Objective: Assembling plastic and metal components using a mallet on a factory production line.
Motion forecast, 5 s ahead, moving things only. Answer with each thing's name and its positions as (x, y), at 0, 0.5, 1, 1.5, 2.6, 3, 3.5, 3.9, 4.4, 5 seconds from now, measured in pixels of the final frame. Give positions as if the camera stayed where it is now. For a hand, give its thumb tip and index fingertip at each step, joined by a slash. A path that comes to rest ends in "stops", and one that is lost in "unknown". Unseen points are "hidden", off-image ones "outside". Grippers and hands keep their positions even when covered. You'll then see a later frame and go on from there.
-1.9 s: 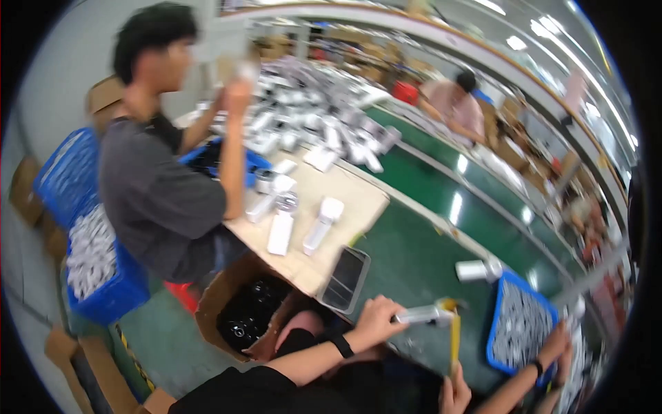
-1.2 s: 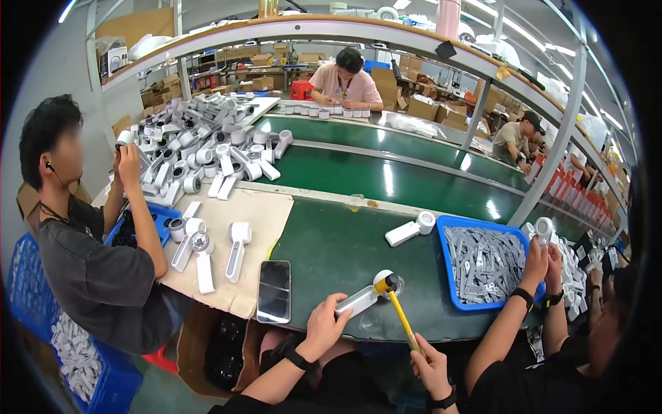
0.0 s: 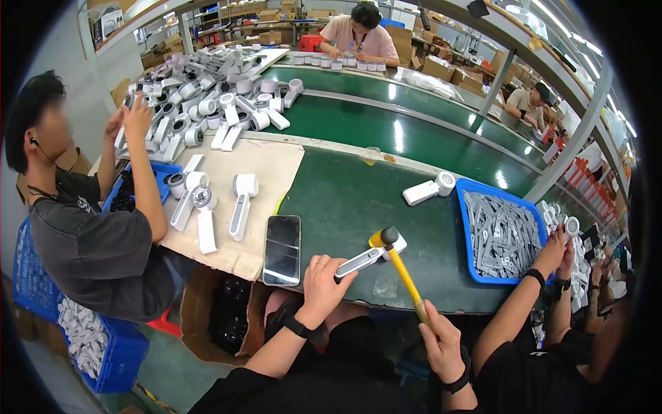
yellow-handled mallet: (407, 277) (393, 282) (382, 290) (399, 280) (443, 278) (442, 282) (398, 283) (396, 282) (379, 292) (383, 291)
white handheld fan body: (370, 257) (371, 253) (372, 255) (377, 251) (248, 214) stops
white handheld fan body: (569, 232) (569, 232) (569, 232) (569, 232) (569, 232) (430, 242) (388, 257) (382, 258) (374, 261) (372, 262)
left hand: (354, 273)/(348, 264) (357, 271)/(351, 260) (355, 275)/(345, 266) (361, 272)/(354, 257) (418, 275)/(413, 240) (393, 260)/(390, 245) (362, 267)/(355, 257) (362, 270)/(356, 257) (358, 274)/(347, 267) (357, 276)/(349, 267)
right hand: (420, 328)/(425, 302) (415, 329)/(417, 304) (409, 337)/(409, 313) (418, 323)/(421, 300) (440, 320)/(450, 300) (438, 331)/(447, 308) (424, 324)/(425, 299) (418, 327)/(419, 303) (411, 333)/(408, 310) (416, 335)/(411, 311)

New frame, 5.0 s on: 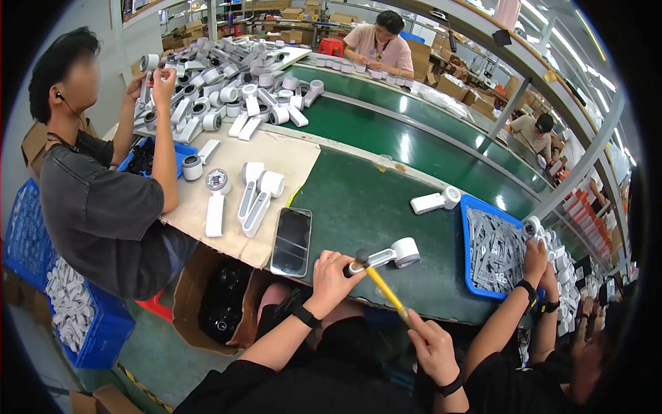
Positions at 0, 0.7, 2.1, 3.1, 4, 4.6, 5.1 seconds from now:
yellow-handled mallet: (386, 290) (387, 292) (404, 282) (378, 290) (405, 255) (409, 248) (440, 252)
white handheld fan body: (385, 257) (385, 256) (370, 249) (372, 250) (362, 232) (278, 181) (275, 187)
left hand: (361, 274)/(354, 265) (361, 274)/(354, 265) (352, 267)/(345, 257) (353, 269)/(341, 263) (343, 243)/(338, 233) (266, 197)/(258, 189) (410, 221)/(408, 196)
right hand: (413, 336)/(410, 312) (409, 335)/(409, 312) (414, 329)/(419, 304) (398, 335)/(400, 312) (413, 298)/(415, 277) (410, 282)/(410, 263) (419, 290)/(429, 270)

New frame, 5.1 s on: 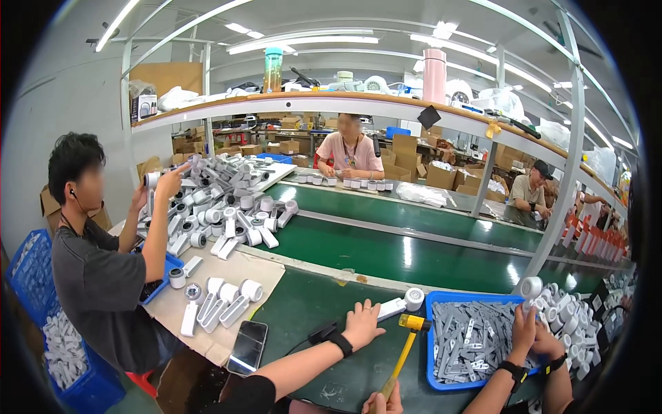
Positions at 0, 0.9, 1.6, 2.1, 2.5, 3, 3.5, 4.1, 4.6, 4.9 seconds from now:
yellow-handled mallet: (402, 359) (407, 348) (403, 342) (403, 324) (403, 321) (400, 344) (388, 358) (363, 386) (345, 384) (341, 384)
white handheld fan body: (399, 305) (333, 347) (312, 351) (308, 359) (313, 356) (318, 358) (314, 355) stops
left hand: (380, 331)/(377, 308) (322, 361)/(323, 347) (312, 364)/(306, 351) (314, 369)/(309, 358) (318, 369)/(313, 359) (317, 368)/(315, 356) (311, 367)/(307, 358) stops
right hand: (377, 395)/(392, 377) (383, 392)/(399, 372) (384, 390)/(399, 371) (384, 391)/(398, 374) (385, 390)/(400, 374) (384, 391)/(394, 375) (378, 396)/(382, 382) outside/(375, 403) outside/(358, 403) outside/(358, 402)

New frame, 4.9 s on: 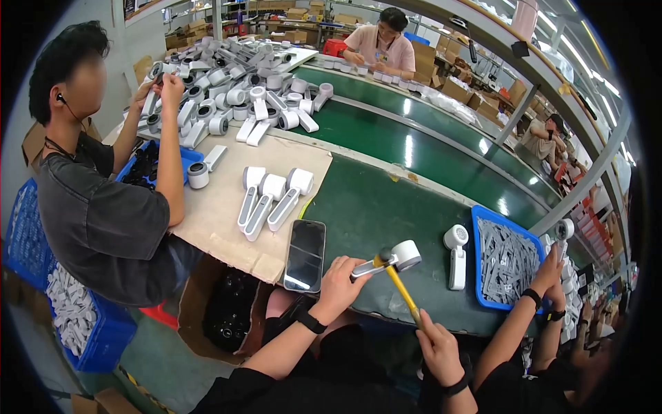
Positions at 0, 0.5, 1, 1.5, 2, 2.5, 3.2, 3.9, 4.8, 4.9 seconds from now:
yellow-handled mallet: (404, 293) (396, 297) (398, 292) (390, 293) (407, 295) (425, 290) (429, 275) (429, 274) (433, 275) (434, 277)
left hand: (369, 276)/(363, 266) (370, 278)/(364, 267) (370, 278)/(360, 270) (366, 275)/(357, 267) (372, 276)/(366, 264) (368, 280)/(363, 269) (366, 283)/(369, 266) (367, 286)/(369, 265) (376, 294)/(375, 268) (368, 289)/(366, 264)
right hand: (422, 337)/(424, 312) (417, 336)/(421, 311) (418, 336)/(423, 311) (415, 336)/(416, 313) (425, 337)/(425, 317) (433, 333)/(438, 312) (428, 311)/(429, 296) stops

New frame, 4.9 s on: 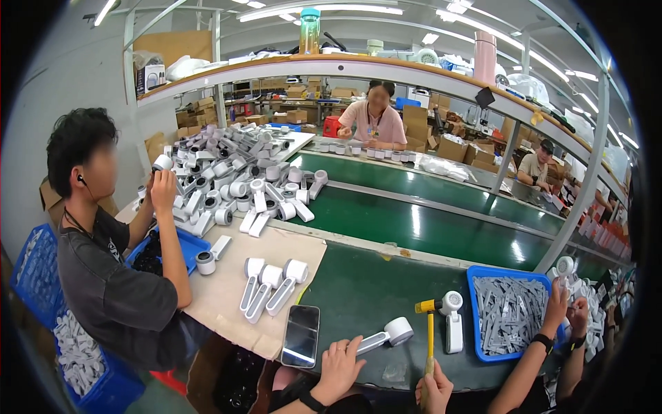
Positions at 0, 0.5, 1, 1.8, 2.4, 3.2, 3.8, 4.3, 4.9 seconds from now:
yellow-handled mallet: (430, 342) (425, 347) (399, 362) (382, 368) (403, 353) (414, 347) (448, 346) (473, 355) (422, 351)
white handheld fan body: (381, 337) (375, 327) (374, 335) (376, 332) (373, 334) (318, 290) (287, 277) stops
white handheld fan body: (453, 322) (453, 322) (453, 322) (453, 322) (453, 322) (453, 322) (453, 322) (434, 316) (392, 337)
left hand: (364, 359)/(360, 338) (359, 341)/(358, 333) (360, 351)/(354, 344) (361, 352)/(353, 345) (362, 353)/(356, 345) (308, 309)/(299, 304) (370, 327)/(370, 307) (445, 356)/(440, 344) (371, 361)/(370, 336)
right hand: (427, 375)/(430, 360) (424, 392)/(430, 371) (417, 399)/(419, 378) (408, 404)/(408, 384) (421, 391)/(423, 370) (421, 389)/(427, 367) (440, 392)/(450, 372) (456, 400)/(468, 381) (424, 394)/(431, 373)

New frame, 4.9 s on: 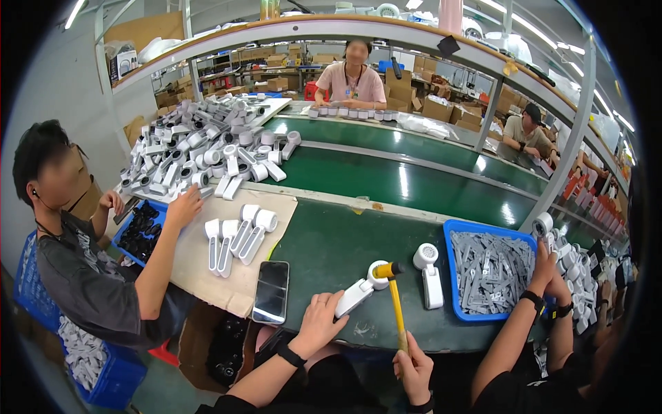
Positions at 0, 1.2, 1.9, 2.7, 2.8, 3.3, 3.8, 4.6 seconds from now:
yellow-handled mallet: (397, 307) (379, 304) (390, 305) (385, 310) (383, 304) (374, 315) (370, 319) (369, 313)
white handheld fan body: (361, 290) (336, 282) (342, 290) (343, 286) (337, 283) (343, 287) (340, 287) (332, 292)
left hand: (346, 318)/(342, 291) (336, 299)/(328, 292) (351, 300)/(341, 296) (349, 298)/(341, 293) (342, 299)/(334, 291) (346, 301)/(337, 294) (344, 303)/(336, 293) (337, 310)/(326, 302)
right hand: (400, 355)/(408, 331) (394, 350)/(394, 326) (402, 344)/(405, 322) (401, 347)/(403, 325) (401, 349)/(404, 326) (399, 353)/(400, 330) (395, 356)/(396, 334) (387, 361)/(385, 337)

